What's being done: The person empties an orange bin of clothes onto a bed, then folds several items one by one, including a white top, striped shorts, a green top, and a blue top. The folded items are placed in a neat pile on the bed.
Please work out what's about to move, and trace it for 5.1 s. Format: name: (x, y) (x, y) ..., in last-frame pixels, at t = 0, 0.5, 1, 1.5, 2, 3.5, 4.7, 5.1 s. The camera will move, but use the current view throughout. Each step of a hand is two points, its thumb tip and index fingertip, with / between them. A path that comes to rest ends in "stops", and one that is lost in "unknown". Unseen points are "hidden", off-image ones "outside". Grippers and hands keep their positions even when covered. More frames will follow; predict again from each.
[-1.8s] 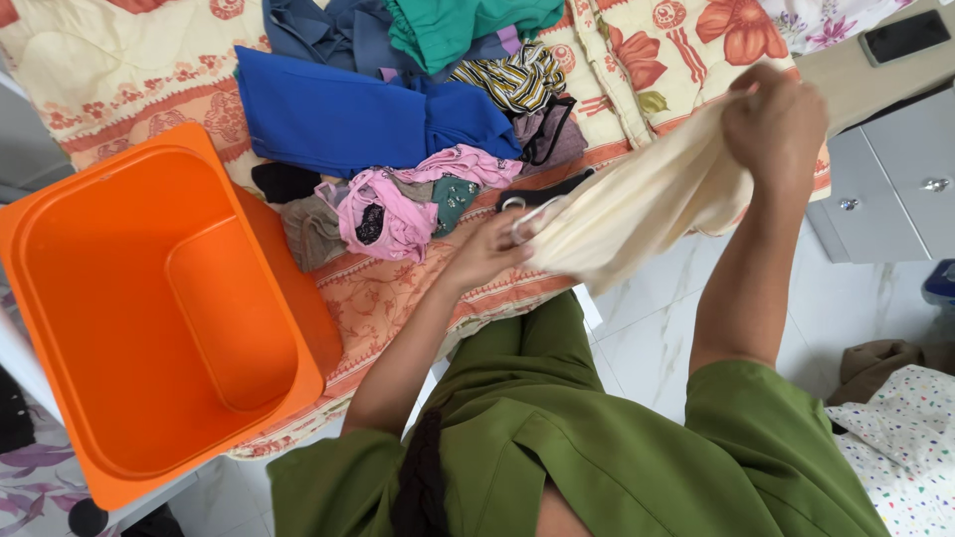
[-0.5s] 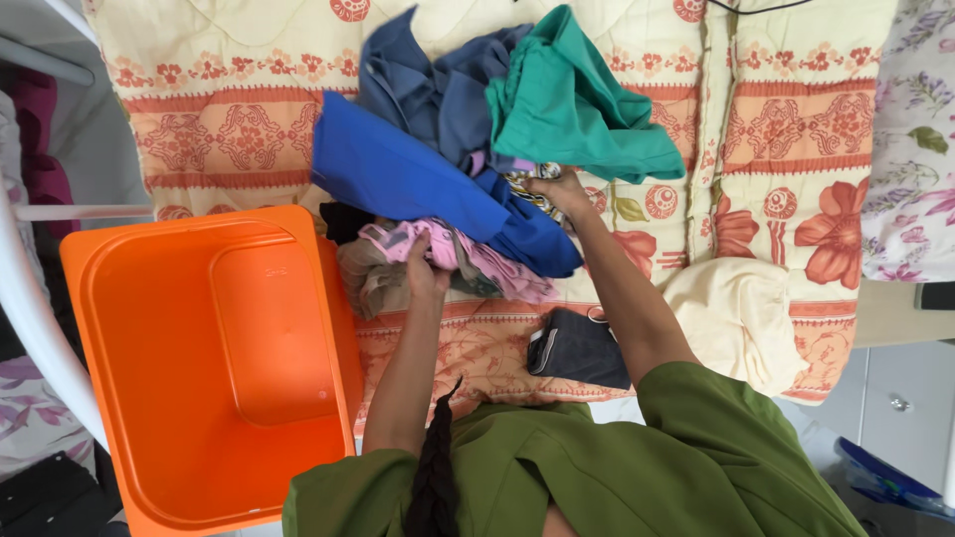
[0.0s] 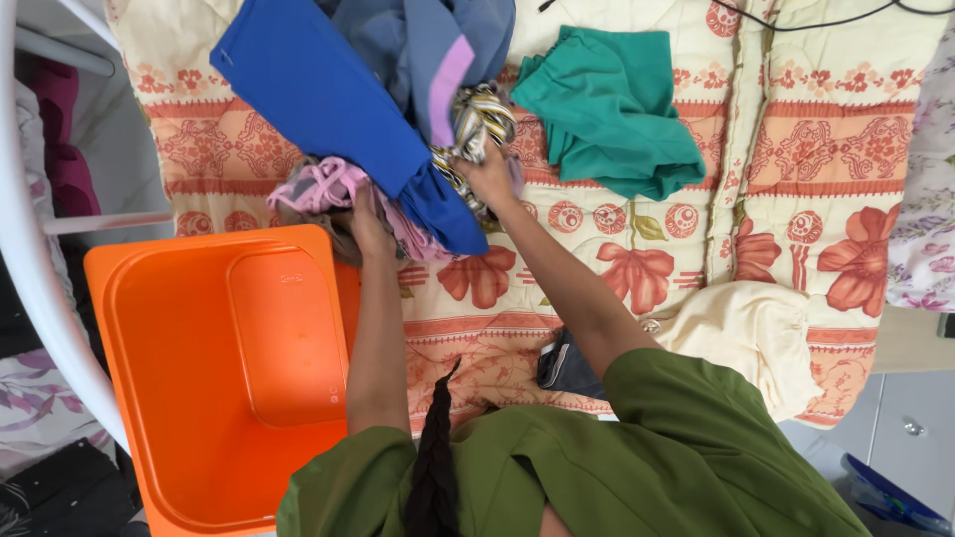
cream camisole top: (742, 340) (742, 340) (742, 340) (742, 340) (742, 340) (742, 340) (679, 349) (640, 379)
dark gray shorts: (570, 367) (570, 367) (570, 367) (570, 367) (591, 392) (508, 389) (668, 307) (668, 307)
striped T-shirt: (477, 131) (514, 175) stops
teal green top: (612, 112) (624, 118) (471, 66) (444, 381) stops
pile of mixed clothes: (373, 134) (442, 242) stops
left hand: (362, 186)/(366, 175) (508, 250)/(479, 221) (456, 236)/(416, 220) (462, 281)/(443, 258) (562, 372)/(543, 352) (458, 392)/(451, 376) (614, 375)/(615, 356) (528, 430)/(533, 412)
right hand: (453, 164)/(468, 135) (650, 180)/(658, 191) (464, 158)/(450, 131) (539, 248)/(550, 215) (646, 392)/(651, 381) (544, 393)/(545, 374) (739, 342)/(764, 337) (737, 460)/(769, 419)

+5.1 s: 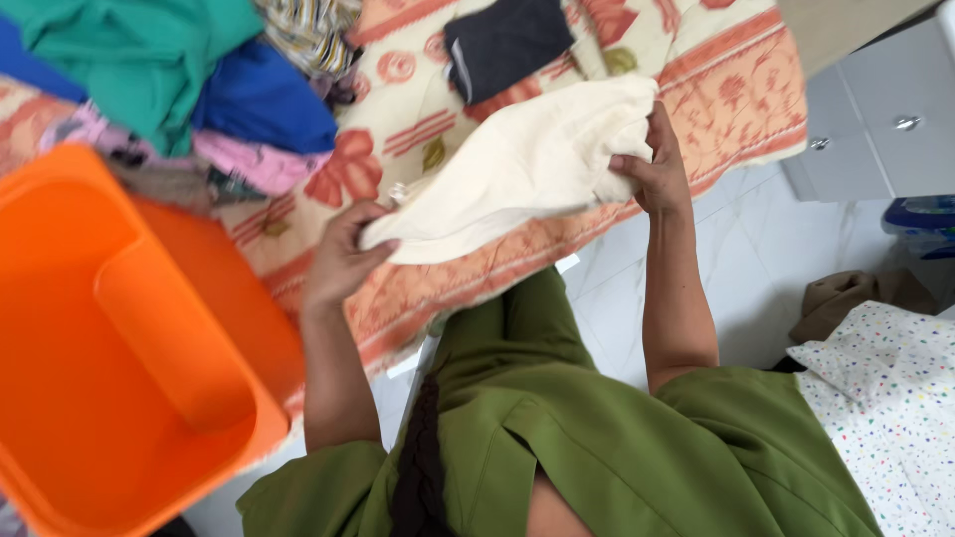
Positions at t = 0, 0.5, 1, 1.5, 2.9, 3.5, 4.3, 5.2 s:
cream camisole top: (525, 161) (429, 213) (428, 210) (427, 247) (414, 130) (422, 169) (424, 169) (426, 176)
left hand: (397, 244)/(389, 222) (369, 248)/(330, 230) (378, 303)/(365, 290) (377, 231)/(345, 204) (268, 214)/(257, 192) (368, 254)/(351, 230) (350, 239)/(350, 236) (336, 199)/(313, 184)
right hand: (612, 162)/(626, 102) (496, 206)/(522, 171) (524, 227)/(530, 211) (464, 191)/(469, 165) (560, 120)/(549, 118) (473, 235)/(469, 215) (423, 253)/(423, 246) (487, 213)/(498, 185)

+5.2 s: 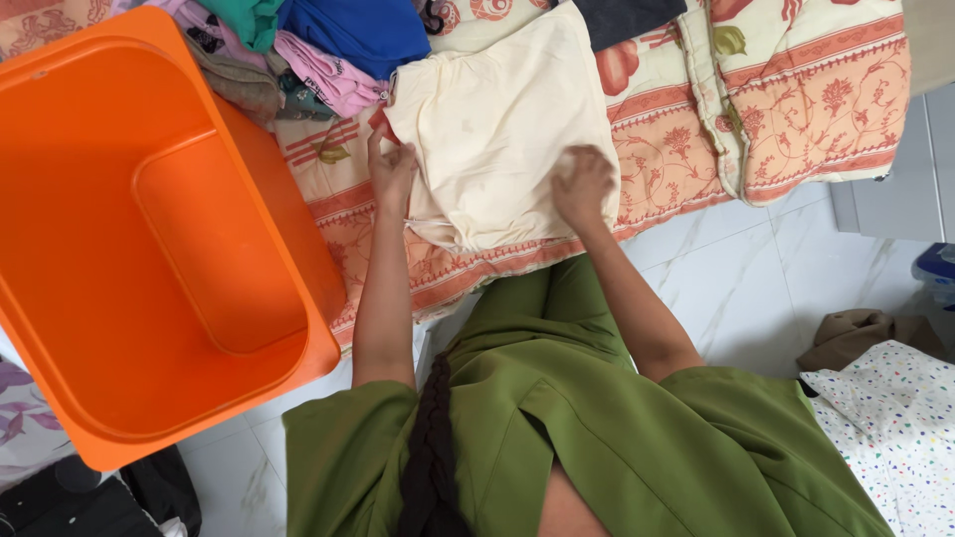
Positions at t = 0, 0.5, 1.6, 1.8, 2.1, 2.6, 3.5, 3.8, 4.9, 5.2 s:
cream camisole top: (500, 134) (495, 146) (501, 150) (491, 159) (501, 174) (504, 100) (494, 175) (479, 171) (484, 73) (495, 132)
left hand: (409, 148)/(389, 131) (386, 128)/(376, 121) (431, 222)/(409, 228) (433, 185)/(409, 184) (420, 182)/(423, 177) (392, 164)/(393, 165) (411, 207)/(409, 205) (407, 226)/(397, 229) (415, 94)/(404, 60) (460, 179)/(458, 161)
right hand: (555, 178)/(571, 151) (602, 177)/(610, 178) (622, 178)/(636, 170) (589, 140)/(614, 130) (619, 122)/(601, 123) (700, 98)/(696, 91) (614, 151)/(619, 142) (492, 138)/(496, 107) (572, 94)/(590, 54) (541, 182)/(536, 168)

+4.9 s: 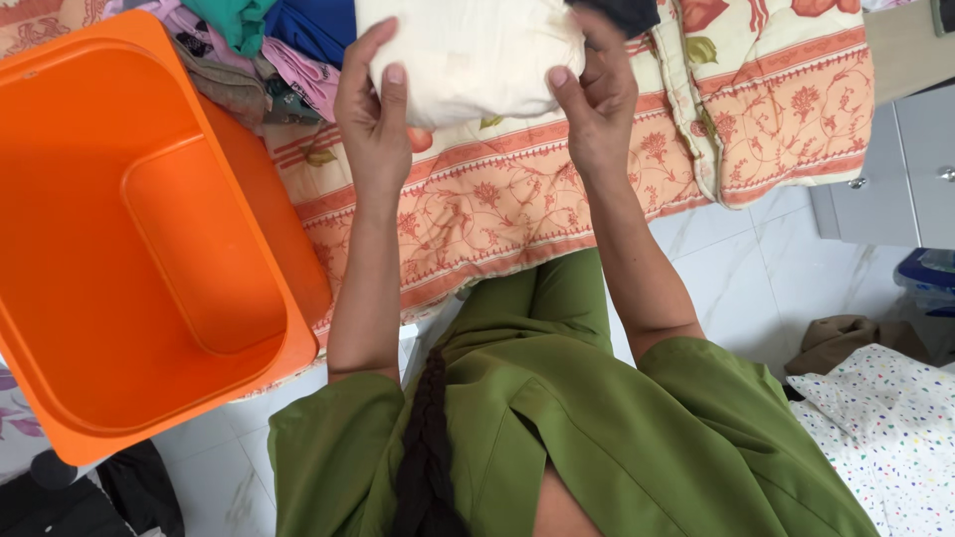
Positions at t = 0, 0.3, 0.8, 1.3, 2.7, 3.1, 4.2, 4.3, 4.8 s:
cream camisole top: (470, 60) (481, 122) (484, 168) (475, 164) (672, 100) stops
teal green top: (231, 21) (231, 21) (231, 21) (231, 21) (231, 21) (231, 21) outside outside outside
pile of mixed clothes: (303, 42) (303, 42) (303, 42) (303, 42) (303, 42) (311, 7) (226, 45) (226, 43) (268, 49)
left hand: (398, 73)/(388, 37) (443, 166)/(442, 147) (447, 203)/(442, 187) (450, 200)/(449, 196) (398, 101)/(389, 85) (373, 44)/(351, 50) (226, 28)/(261, 29) (227, 29)/(258, 28) outside
right hand: (557, 81)/(576, 41) (525, 172)/(520, 158) (533, 204)/(529, 181) (452, 235)/(452, 180) (475, 185)/(466, 142) (416, 57)/(419, 21) outside outside outside

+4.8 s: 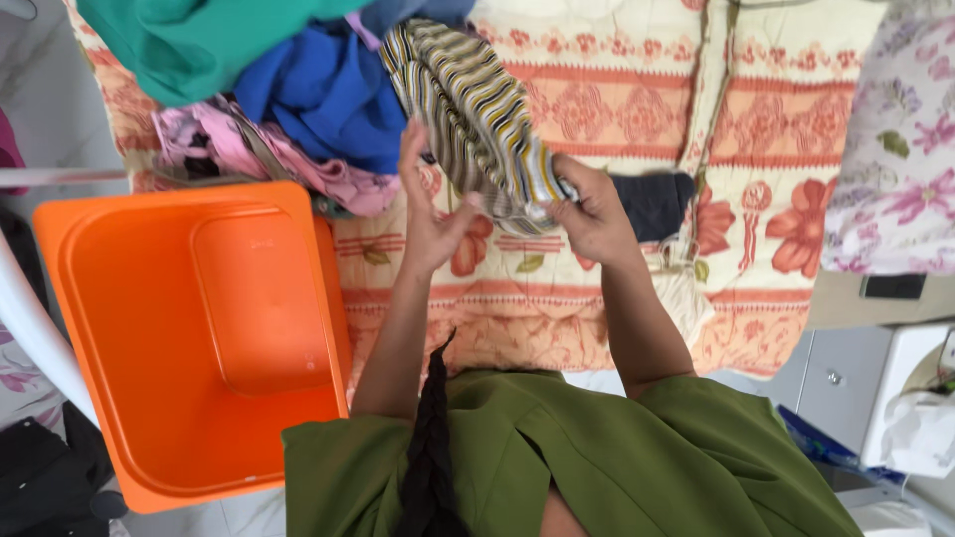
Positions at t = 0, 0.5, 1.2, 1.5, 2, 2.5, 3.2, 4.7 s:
striped T-shirt: (477, 127) (577, 447) (559, 346) (526, 309) (530, 307) (539, 314) (553, 399) (554, 433)
left hand: (476, 196)/(419, 139) (528, 434)/(530, 410) (451, 387)/(470, 378) (452, 384)/(453, 369) (446, 361)/(440, 359) (473, 352)/(471, 339) (550, 491)/(568, 458) (511, 479)/(518, 459)
right hand: (542, 199)/(540, 181) (654, 399)/(647, 390) (635, 414)/(623, 399) (578, 388)/(572, 381) (537, 384)/(544, 376) (525, 392)/(522, 385) (521, 346)/(510, 330) (539, 399)/(531, 370)

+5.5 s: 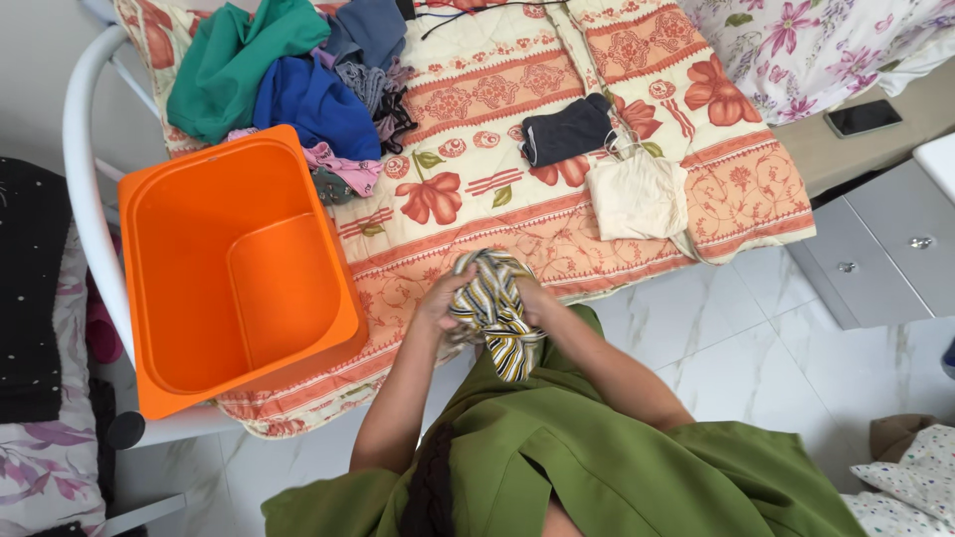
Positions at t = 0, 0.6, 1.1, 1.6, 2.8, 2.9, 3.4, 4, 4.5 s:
striped T-shirt: (495, 310) (519, 267) (519, 297) (596, 245) (515, 252) (517, 242) (543, 185) (551, 219) (561, 235)
left hand: (477, 262)/(493, 261) (424, 282)/(446, 276) (501, 289)/(515, 271) (491, 312)/(475, 303) (480, 286)/(477, 291) (461, 268)/(462, 273) (508, 227)/(492, 191) (473, 244)/(468, 236) (473, 268)/(473, 257)
right hand: (490, 280)/(477, 274) (633, 211)/(631, 199) (500, 311)/(481, 291) (651, 198)/(626, 189) (589, 257)/(593, 259) (594, 239)/(599, 234) (577, 167)/(588, 127) (593, 190)/(615, 168) (608, 177)/(613, 168)

